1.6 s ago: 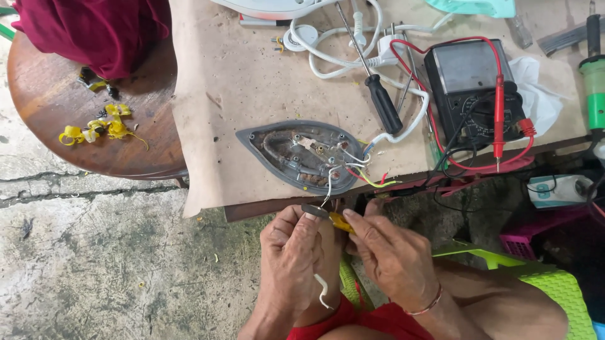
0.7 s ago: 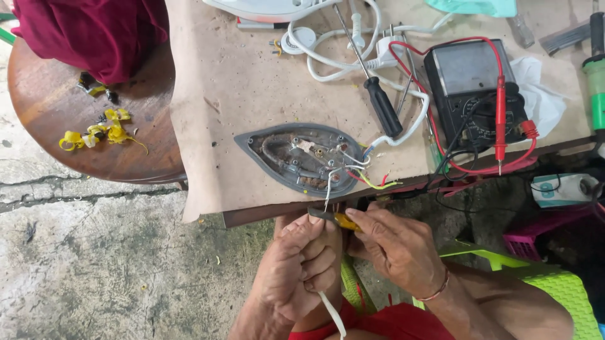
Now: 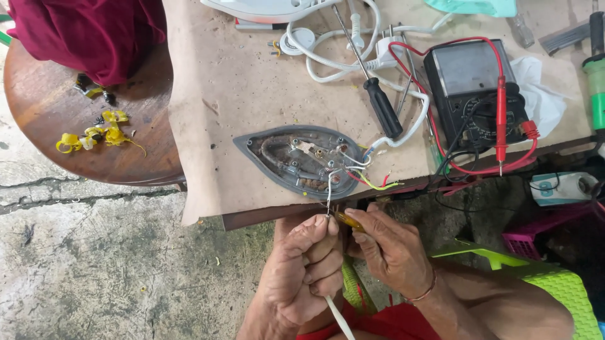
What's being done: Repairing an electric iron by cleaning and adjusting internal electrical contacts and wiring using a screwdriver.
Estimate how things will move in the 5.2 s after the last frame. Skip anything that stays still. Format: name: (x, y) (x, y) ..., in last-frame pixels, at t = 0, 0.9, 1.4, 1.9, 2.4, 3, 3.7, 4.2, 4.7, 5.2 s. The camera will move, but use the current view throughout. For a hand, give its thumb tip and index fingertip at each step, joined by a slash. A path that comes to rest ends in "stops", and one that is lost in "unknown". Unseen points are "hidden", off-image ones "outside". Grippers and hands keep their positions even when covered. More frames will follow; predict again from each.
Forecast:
yellow utility knife: (348, 221) (352, 217) (345, 228) (345, 228) (346, 228) (370, 235) (356, 231) (354, 239) (356, 238) (359, 238)
white wire with thermal fuse: (328, 218) (321, 216) (323, 222) (324, 221) (325, 222) (324, 225) (316, 227) (325, 223) (328, 222) (331, 230)
grey iron soleplate: (302, 161) (299, 161) (300, 163) (302, 164) (302, 164) (301, 165) (297, 172) (298, 171) (298, 174) (302, 178)
left hand: (327, 221)/(331, 232) (318, 219)/(328, 211) (318, 218)/(331, 216) (319, 223)/(328, 224) (319, 223)/(330, 221) (316, 222)/(333, 237) (318, 228)/(313, 244) (324, 229)/(318, 224) (328, 231)/(322, 223) (325, 237)/(331, 231)
right hand: (360, 239)/(353, 212) (369, 235)/(358, 210) (388, 249)/(351, 223) (376, 239)/(352, 222) (393, 255)/(354, 224) (380, 257)/(373, 229) (373, 248)/(364, 221) (375, 261)/(364, 234) (394, 268)/(372, 235) (376, 252)/(366, 230)

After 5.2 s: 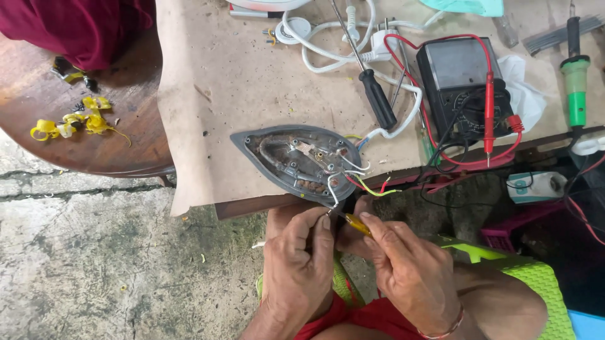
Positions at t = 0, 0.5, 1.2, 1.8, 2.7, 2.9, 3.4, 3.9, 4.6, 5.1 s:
yellow utility knife: (355, 223) (351, 230) (356, 218) (356, 230) (346, 222) (350, 223) (354, 214) (359, 214) (359, 245) (363, 239)
white wire with thermal fuse: (328, 214) (331, 212) (333, 211) (324, 211) (327, 206) (330, 205) (333, 200) (335, 201) (332, 233) (334, 233)
left hand: (322, 221)/(328, 216) (327, 217)/(330, 216) (328, 216)/(334, 212) (310, 218)/(317, 209) (330, 211)/(335, 204) (334, 212)/(331, 208) (335, 210)/(335, 204) (335, 210)/(337, 204) (327, 242)/(335, 228) (332, 242)/(336, 228)
right hand: (371, 237)/(362, 215) (371, 251)/(359, 223) (392, 256)/(365, 207) (362, 246)/(360, 217) (356, 242)/(356, 215) (359, 242)/(356, 215) (365, 233)/(361, 204) (368, 234)/(365, 202) (369, 262)/(365, 234) (378, 249)/(367, 224)

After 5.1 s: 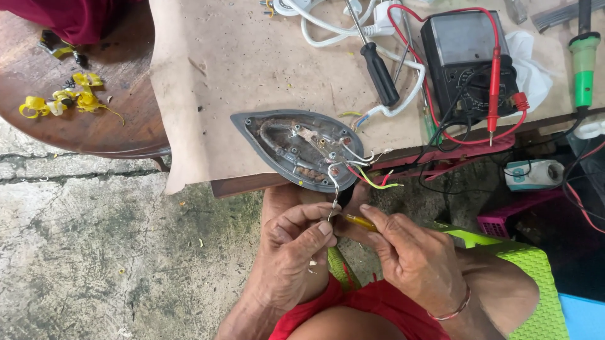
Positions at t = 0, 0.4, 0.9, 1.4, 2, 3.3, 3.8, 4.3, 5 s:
yellow utility knife: (359, 222) (353, 231) (353, 224) (352, 226) (348, 209) (351, 148) (354, 147) (360, 143) (372, 207)
white wire with thermal fuse: (331, 215) (332, 214) (333, 212) (333, 208) (324, 202) (325, 203) (326, 199) (334, 202) (342, 203)
left hand: (329, 225)/(333, 210) (329, 222)/(337, 207) (329, 221)/(338, 204) (324, 218)/(339, 202) (316, 209)/(333, 192) (324, 211)/(321, 211) (322, 214)/(322, 213) (328, 211)/(337, 201) (341, 214)/(341, 201)
right hand: (374, 232)/(364, 207) (368, 244)/(358, 215) (368, 238)/(358, 210) (366, 238)/(359, 208) (361, 221)/(352, 191) (328, 190)/(337, 186) (327, 189)/(336, 185) (348, 180)/(342, 176) (386, 220)/(383, 193)

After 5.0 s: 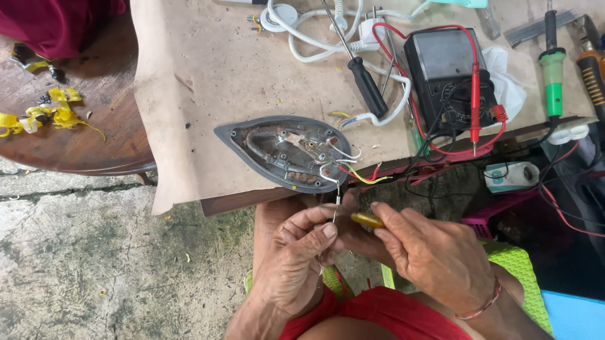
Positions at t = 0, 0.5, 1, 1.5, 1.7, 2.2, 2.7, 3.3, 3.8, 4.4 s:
yellow utility knife: (365, 220) (359, 221) (353, 224) (355, 222) (354, 224) (360, 216) (350, 225) (351, 163) (365, 150) (350, 231)
left hand: (334, 228)/(333, 214) (328, 228)/(333, 212) (327, 226)/(332, 209) (324, 226)/(328, 207) (323, 226)/(330, 207) (323, 225)/(330, 202) (320, 222)/(333, 201) (327, 225)/(338, 222) (327, 228)/(331, 215) (329, 233)/(337, 232)
right hand: (379, 232)/(375, 205) (373, 232)/(369, 208) (369, 236)/(363, 211) (368, 233)/(363, 207) (368, 233)/(363, 210) (374, 222)/(369, 202) (369, 235)/(360, 213) (335, 199)/(345, 190) (332, 195)/(339, 181) (371, 241)/(362, 218)

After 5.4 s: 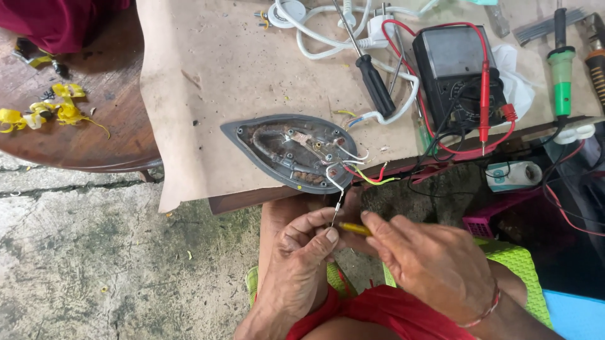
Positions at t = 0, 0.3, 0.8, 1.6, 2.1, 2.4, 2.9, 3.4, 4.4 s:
yellow utility knife: (353, 228) (362, 217) (363, 214) (357, 222) (358, 218) (359, 220) (364, 214) (358, 228) (347, 173)
left hand: (334, 234)/(338, 215) (334, 230)/(336, 212) (332, 229)/(336, 212) (331, 230)/(333, 209) (330, 225)/(333, 205) (330, 226)/(334, 207) (326, 227)/(331, 207) (330, 226)/(337, 200) (328, 230)/(337, 229)
right hand: (373, 241)/(364, 215) (383, 228)/(373, 202) (382, 227)/(373, 202) (376, 233)/(366, 211) (376, 228)/(367, 205) (378, 231)/(369, 208) (380, 225)/(372, 198) (378, 242)/(369, 214) (338, 206)/(346, 201)

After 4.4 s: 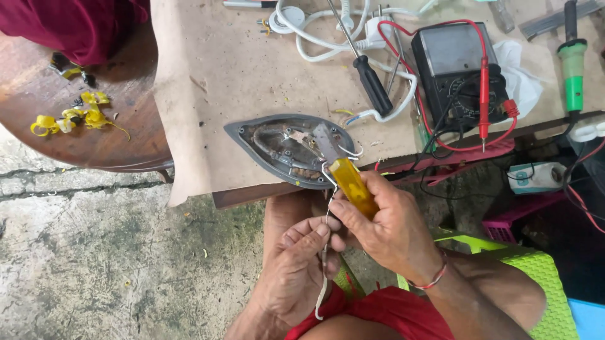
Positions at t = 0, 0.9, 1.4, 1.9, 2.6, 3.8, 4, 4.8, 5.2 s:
yellow utility knife: (344, 172) (342, 228) (349, 222) (358, 209) (352, 219) (343, 228) (343, 228) (342, 228) (364, 206)
white wire with thermal fuse: (327, 217) (321, 216) (321, 213) (321, 214) (325, 214) (318, 214) (321, 215) (315, 214) (314, 213)
left hand: (326, 227)/(335, 227) (317, 229)/(319, 229) (319, 225)/(318, 221) (314, 229)/(317, 224) (321, 229)/(322, 225) (307, 228)/(315, 235) (314, 225)/(323, 243) (309, 222)/(315, 234) (308, 223)/(316, 236)
right hand: (334, 204)/(343, 200) (360, 241)/(354, 222) (367, 233)/(362, 214) (374, 223)/(372, 204) (370, 231)/(369, 214) (359, 238)/(351, 216) (356, 238)/(351, 216) (355, 236)/(350, 216) (379, 219)/(371, 197)

